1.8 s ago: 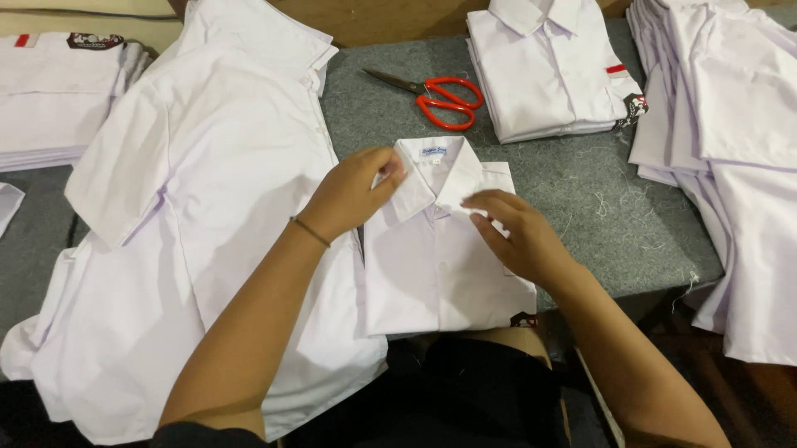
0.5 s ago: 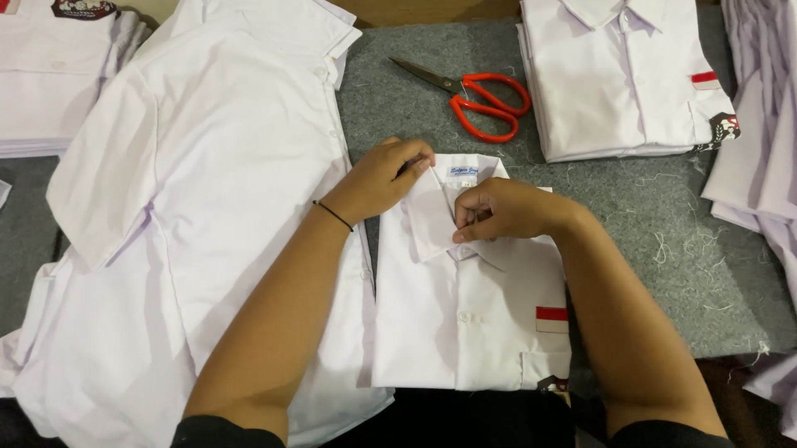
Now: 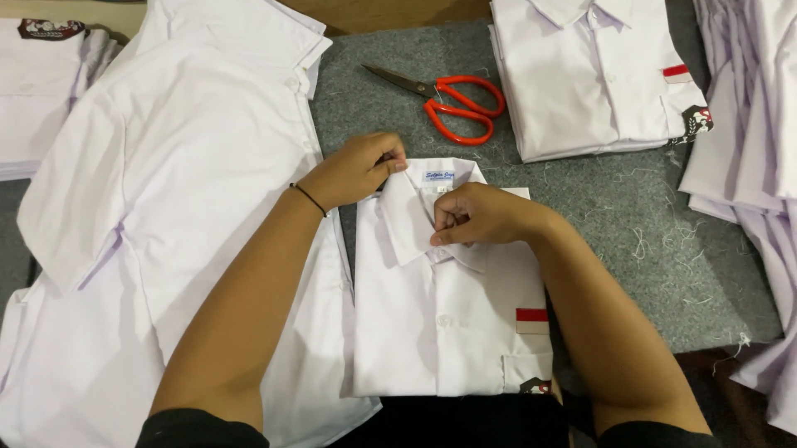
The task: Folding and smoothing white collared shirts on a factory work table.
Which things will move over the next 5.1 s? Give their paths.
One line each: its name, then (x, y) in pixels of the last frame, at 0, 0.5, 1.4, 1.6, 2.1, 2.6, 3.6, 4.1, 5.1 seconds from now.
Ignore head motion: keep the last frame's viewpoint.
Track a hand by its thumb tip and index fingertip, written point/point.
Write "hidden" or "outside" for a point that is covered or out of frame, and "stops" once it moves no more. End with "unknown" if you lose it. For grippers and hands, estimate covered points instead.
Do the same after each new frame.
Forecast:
folded white collared shirt: (448, 289) (448, 284) (448, 284) (448, 283) (450, 282) (452, 283) (447, 300) (453, 305) (542, 283)
left hand: (407, 160)/(399, 164) (401, 158)/(410, 142) (423, 167)/(424, 156) (423, 164)/(423, 158) (497, 279)/(507, 229) (498, 282)/(497, 202) (474, 438)/(510, 400) (381, 402)/(399, 393) (367, 338)/(381, 280)
right hand: (441, 243)/(444, 240) (465, 174)/(461, 158) (472, 165)/(478, 162) (476, 167)/(476, 166) (481, 154)/(481, 163) (529, 201)/(506, 234) (520, 346)/(515, 309) (444, 428)/(449, 370) (682, 298)/(665, 266)

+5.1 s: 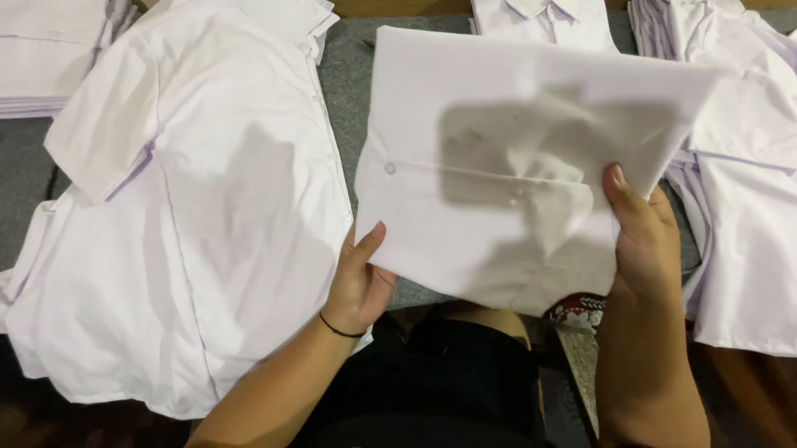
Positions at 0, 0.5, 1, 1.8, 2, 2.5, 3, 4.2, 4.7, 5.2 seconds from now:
folded white collared shirt: (517, 174) (445, 216) (452, 214) (451, 215) (451, 215) (451, 213) (450, 213) (452, 220) (451, 223) (454, 216)
left hand: (379, 225)/(386, 193) (379, 264)/(317, 199) (380, 219)/(398, 192) (376, 216)/(395, 194) (371, 215)/(389, 193) (369, 218)/(388, 199) (369, 216)/(388, 199) (445, 214)/(430, 169) (432, 168)/(407, 140) (437, 242)/(438, 190)
right hand: (614, 169)/(605, 164) (538, 195)/(544, 180) (419, 287)/(418, 229) (405, 355)/(373, 306) (397, 286)/(407, 223) (386, 280)/(381, 229) (440, 276)/(439, 225) (485, 188)/(473, 161) (482, 199)/(476, 167) (449, 277)/(449, 221)

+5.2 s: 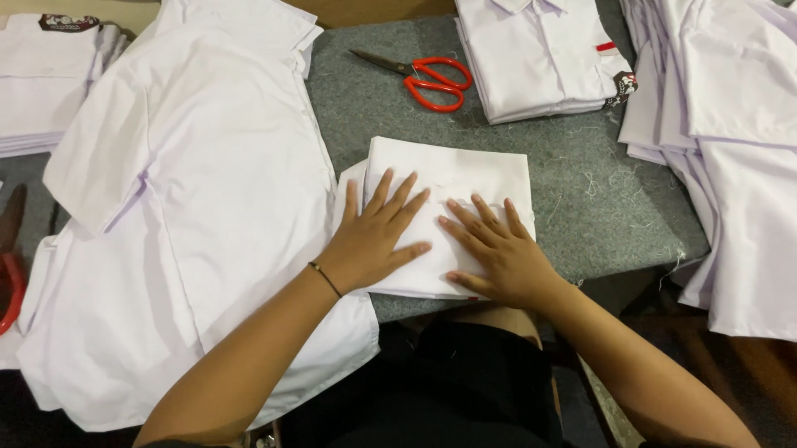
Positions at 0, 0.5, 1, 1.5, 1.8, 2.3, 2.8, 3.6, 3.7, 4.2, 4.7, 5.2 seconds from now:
folded white collared shirt: (446, 218) (442, 217) (446, 216) (496, 175) (481, 201) (468, 220) (444, 208) (441, 206) (442, 205) (443, 205) (448, 204) (452, 200)
left hand: (430, 245)/(428, 192) (357, 262)/(340, 240) (377, 248)/(372, 229) (348, 231)/(309, 179) (388, 193)/(343, 151) (389, 188)/(360, 163) (389, 190)/(371, 153) (388, 198)/(376, 158) (386, 198)/(374, 158) (379, 200)/(346, 166) (371, 171)/(380, 176) (380, 178)/(376, 187)
right hand: (446, 279)/(442, 223) (486, 281)/(486, 227) (430, 278)/(404, 236) (573, 188)/(555, 179) (555, 143)/(541, 158) (518, 168)/(517, 159) (512, 173)/(516, 147) (472, 199)/(472, 198) (489, 219)/(489, 225) (542, 216)/(538, 206) (517, 177)/(514, 190) (522, 166)/(512, 166)

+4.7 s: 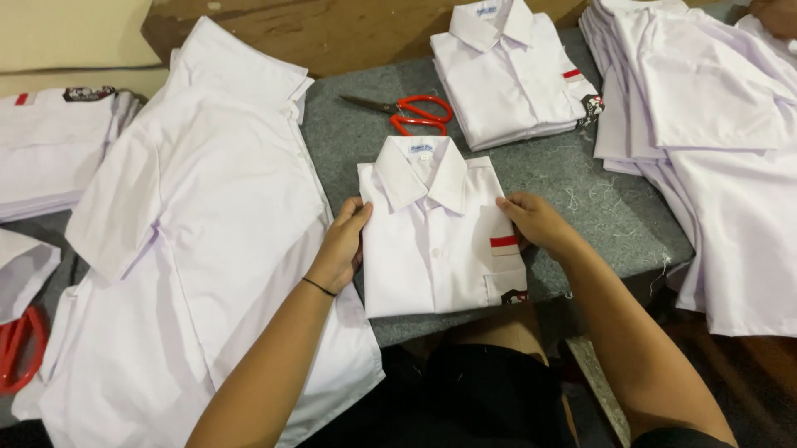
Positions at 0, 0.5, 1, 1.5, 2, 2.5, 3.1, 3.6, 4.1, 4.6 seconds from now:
folded white collared shirt: (438, 230) (460, 213) (519, 163) (570, 33) (558, 2) (544, 5) outside outside outside outside
red-handled scissors: (400, 111) (400, 111) (400, 111) (400, 111) (400, 111) (400, 111) (390, 124) (382, 140) (376, 153) (374, 160)
left hand: (364, 206)/(373, 209) (373, 211)/(370, 219) (374, 190)/(372, 185) (435, 67)/(422, 62) (459, 37)/(450, 32) (454, 47)/(444, 42) (473, 55)/(440, 62) (470, 61)/(439, 65) (477, 77)/(444, 72) (514, 76)/(496, 35)
right hand: (500, 200)/(500, 212) (504, 189)/(496, 190) (519, 172)/(505, 172) (595, 51)/(580, 55) (582, 15)/(570, 21) (565, 28)/(558, 31) (570, 29)/(568, 40) (562, 45)/(559, 48) (560, 61)/(564, 46) (508, 46)/(518, 16)

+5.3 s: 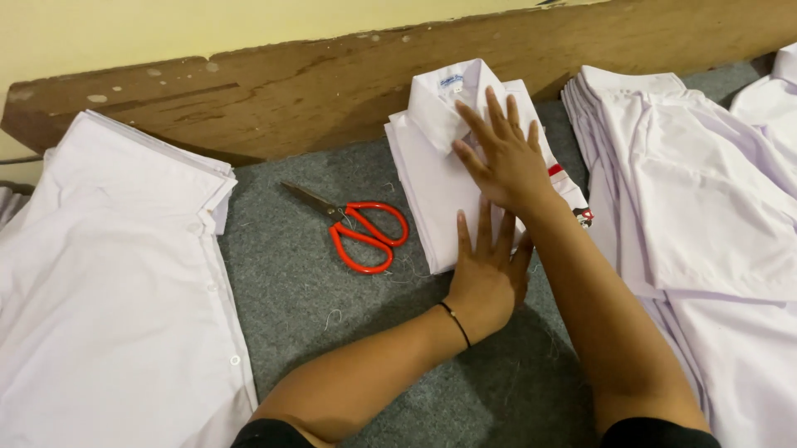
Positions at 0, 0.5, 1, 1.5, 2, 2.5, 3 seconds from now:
folded white collared shirt: (479, 168) (464, 176) (353, 233) outside stops
unfolded white short-sleeved shirt: (124, 324) (124, 324) (124, 324) (124, 324) (124, 324) (220, 332) (198, 360)
left hand: (525, 264)/(533, 222) (524, 282)/(526, 231) (414, 327)/(406, 268) outside outside (86, 365)/(99, 343) (8, 399)/(16, 347)
right hand: (454, 140)/(459, 102) (436, 134)/(433, 112) (429, 226)/(438, 185) outside/(275, 408) outside/(246, 421) (203, 276)/(220, 265) (70, 357)/(83, 351)

